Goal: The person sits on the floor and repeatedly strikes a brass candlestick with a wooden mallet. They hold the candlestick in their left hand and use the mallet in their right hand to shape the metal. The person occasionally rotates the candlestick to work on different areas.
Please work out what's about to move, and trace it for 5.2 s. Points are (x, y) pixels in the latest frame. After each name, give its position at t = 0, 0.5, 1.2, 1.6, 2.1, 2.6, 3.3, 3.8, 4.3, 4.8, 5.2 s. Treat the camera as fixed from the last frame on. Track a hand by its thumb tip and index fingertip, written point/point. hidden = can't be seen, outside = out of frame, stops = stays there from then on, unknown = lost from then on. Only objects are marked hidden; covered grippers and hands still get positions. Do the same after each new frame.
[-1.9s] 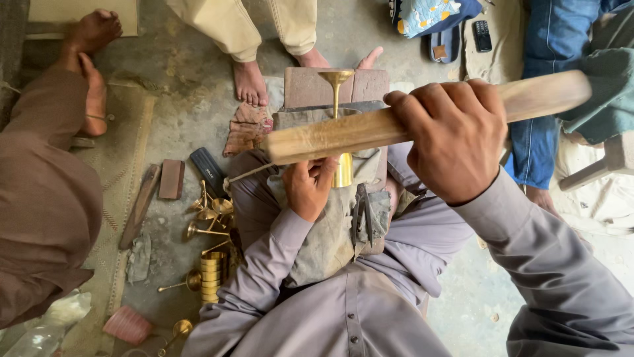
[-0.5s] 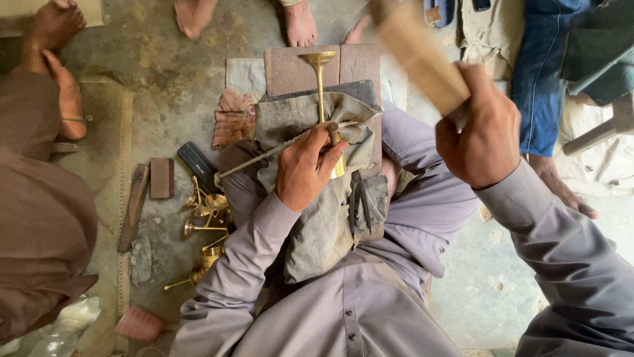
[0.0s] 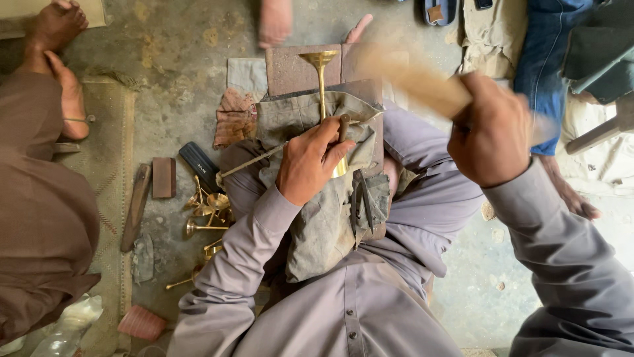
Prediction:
wooden bar mallet: (451, 97) (460, 116) (464, 127) (436, 135) (343, 121) (413, 147) (489, 131) (451, 148) (444, 142) (447, 123) (408, 65)
small engraving chisel: (343, 129) (342, 133) (354, 131) (339, 128) (296, 149) (294, 120) (336, 130) (345, 146) (327, 141) (322, 139) (316, 135)
left hand: (351, 144)/(338, 127) (358, 146)/(350, 120) (363, 150)/(353, 129) (352, 141)/(342, 133) (310, 165)/(294, 144) (309, 132)/(299, 115) (339, 147)/(336, 123) (336, 151)/(346, 138) (333, 150)/(337, 130) (331, 151)/(323, 139) (326, 150)/(316, 137)
right hand: (465, 118)/(456, 87) (470, 116)/(461, 106) (471, 125)/(469, 118) (450, 143)/(442, 122) (321, 169)/(342, 129) (386, 180)/(404, 155) (441, 175)/(467, 148) (461, 166)/(469, 132) (459, 149)/(449, 123) (456, 131)/(441, 102) (429, 120)/(435, 74)

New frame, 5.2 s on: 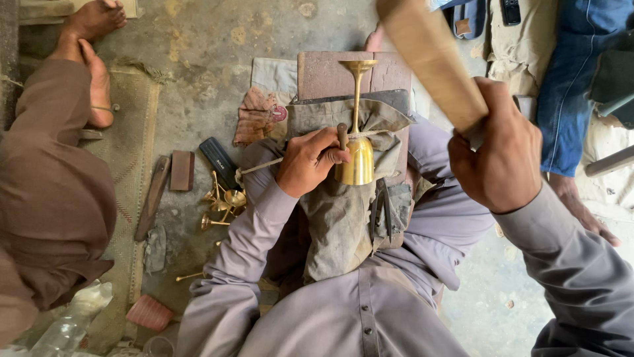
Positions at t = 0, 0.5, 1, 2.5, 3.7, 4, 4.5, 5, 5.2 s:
wooden bar mallet: (448, 77) (427, 70) (409, 87) (486, 142) (499, 115) (489, 141) (472, 113) (494, 154) (495, 159)
small engraving chisel: (343, 139) (328, 137) (320, 139) (392, 121) (388, 130) (379, 136) (360, 132) (370, 140) (373, 140)
left hand: (351, 154)/(342, 141) (343, 151)/(332, 146) (336, 150)/(328, 147) (386, 141)/(385, 119) (387, 148)/(386, 126) (384, 151)/(378, 130) (370, 148)/(358, 132) (371, 159)/(369, 138) (374, 157)/(372, 137)
right hand: (464, 132)/(475, 88) (452, 108)/(454, 69) (421, 85)/(409, 65) (496, 162)/(500, 137) (489, 155)/(499, 134) (500, 148)/(496, 132) (499, 126)/(501, 119) (508, 175)/(525, 156) (499, 178)/(517, 161)

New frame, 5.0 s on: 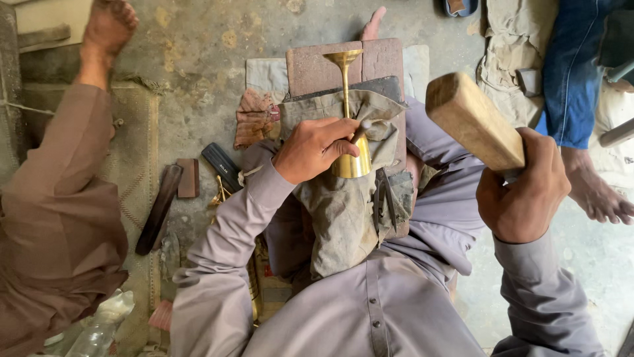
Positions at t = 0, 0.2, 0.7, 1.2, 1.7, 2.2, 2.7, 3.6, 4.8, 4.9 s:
wooden bar mallet: (487, 134) (489, 140) (492, 149) (460, 109) (453, 93) (431, 74) (427, 76) (387, 122) (408, 29) (360, 40)
small engraving chisel: (359, 131) (362, 130) (368, 145) (348, 136) (331, 133) (320, 134) (319, 137) (311, 144) (310, 125) (305, 122)
left hand: (360, 150)/(358, 129) (364, 148)/(361, 128) (350, 148)/(367, 138) (348, 148)/(352, 131) (343, 146)/(333, 136) (336, 146)/(327, 138) (334, 148)/(327, 143) (322, 156)/(318, 150) (327, 127)/(314, 125) (325, 126)/(313, 125)
right hand: (504, 155)/(519, 133) (495, 159)/(511, 139) (485, 154)/(502, 138) (476, 126)/(483, 100) (461, 96)/(452, 73) (431, 70)/(413, 58) (409, 69)/(410, 67) (386, 171)/(379, 134) (368, 36)/(376, 36) (374, 33)/(369, 28)

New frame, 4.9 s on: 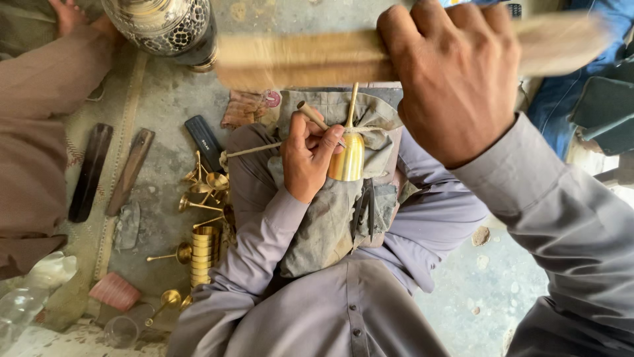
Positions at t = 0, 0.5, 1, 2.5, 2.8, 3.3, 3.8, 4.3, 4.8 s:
wooden bar mallet: (411, 54) (403, 54) (412, 57) (492, 130) (488, 103) (390, 134) (420, 122) (454, 128) (444, 135)
small engraving chisel: (317, 119) (322, 121) (329, 124) (365, 130) (375, 124) (328, 153) (310, 144) (328, 147) (338, 146)
left hand: (337, 127)/(324, 123) (342, 130)/(327, 129) (350, 133)/(333, 138) (376, 142)/(359, 127) (380, 145)/(368, 122) (337, 171)/(326, 154) (334, 151)/(319, 145) (351, 149)/(336, 147) (353, 159)/(342, 152)
right hand: (427, 51)/(423, 45) (452, 56)/(434, 49) (463, 63)/(452, 54) (509, 138)/(506, 125) (513, 136)/(505, 126) (355, 175)/(371, 141) (392, 164)/(417, 144) (490, 151)/(489, 91) (474, 129)/(468, 106)

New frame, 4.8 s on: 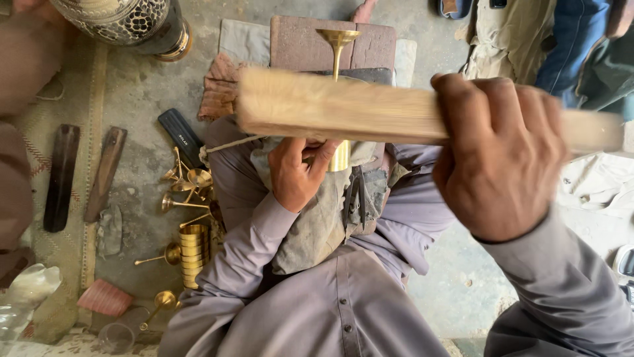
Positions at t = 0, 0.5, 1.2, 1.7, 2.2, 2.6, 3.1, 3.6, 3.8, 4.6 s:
wooden bar mallet: (428, 116) (429, 94) (465, 107) (473, 90) (497, 80) (464, 114) (462, 126) (474, 161) (497, 164) (471, 116)
small engraving chisel: (316, 131) (326, 130) (349, 127) (359, 131) (362, 127) (370, 122) (374, 124) (367, 128) (282, 115) (337, 114)
left hand: (334, 143)/(321, 136) (345, 140)/(333, 131) (360, 142)/(346, 125) (364, 148)/(353, 127) (366, 146)/(353, 128) (370, 144)/(360, 121) (372, 148)/(368, 116) (373, 142)/(369, 126) (300, 127)/(289, 120) (350, 134)/(338, 110)
right hand: (461, 108)/(454, 82) (483, 117)/(477, 99) (488, 124)/(484, 99) (483, 124)/(484, 102) (477, 129)/(479, 114) (488, 138)/(485, 119) (487, 150)/(485, 134) (490, 183)/(492, 168) (469, 205)/(483, 188) (466, 150)/(483, 140)

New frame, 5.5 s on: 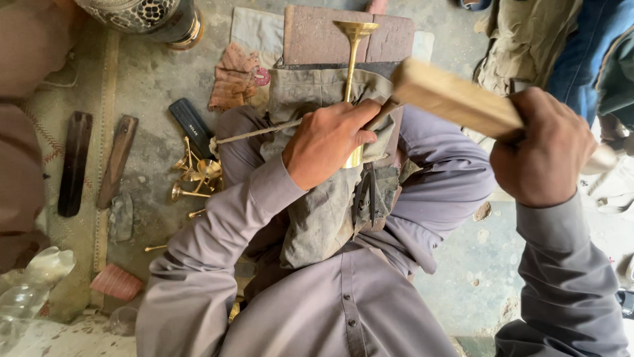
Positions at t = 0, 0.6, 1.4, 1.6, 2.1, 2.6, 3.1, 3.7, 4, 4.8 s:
wooden bar mallet: (490, 112) (468, 142) (476, 151) (463, 150) (468, 164) (438, 126) (387, 103) (453, 79) (442, 50) (437, 74)
small engraving chisel: (381, 114) (391, 128) (382, 140) (381, 141) (366, 144) (298, 133) (312, 128) (332, 112) (337, 116) (323, 120)
left hand: (376, 137)/(376, 107) (376, 144)/(387, 121) (371, 157)/(377, 133) (365, 157)/(376, 135) (360, 159)/(369, 135) (308, 147)/(301, 135) (322, 147)/(315, 132) (344, 132)/(333, 104) (348, 134)/(335, 111) (339, 131)/(324, 124)
right hand: (509, 127)/(506, 109) (477, 162)/(484, 148) (474, 169)/(492, 157) (470, 166)/(490, 156) (476, 166)/(486, 148) (396, 165)/(415, 148) (365, 139)/(365, 119) (451, 141)/(471, 92) (467, 98)/(479, 63) (460, 60)/(451, 46)

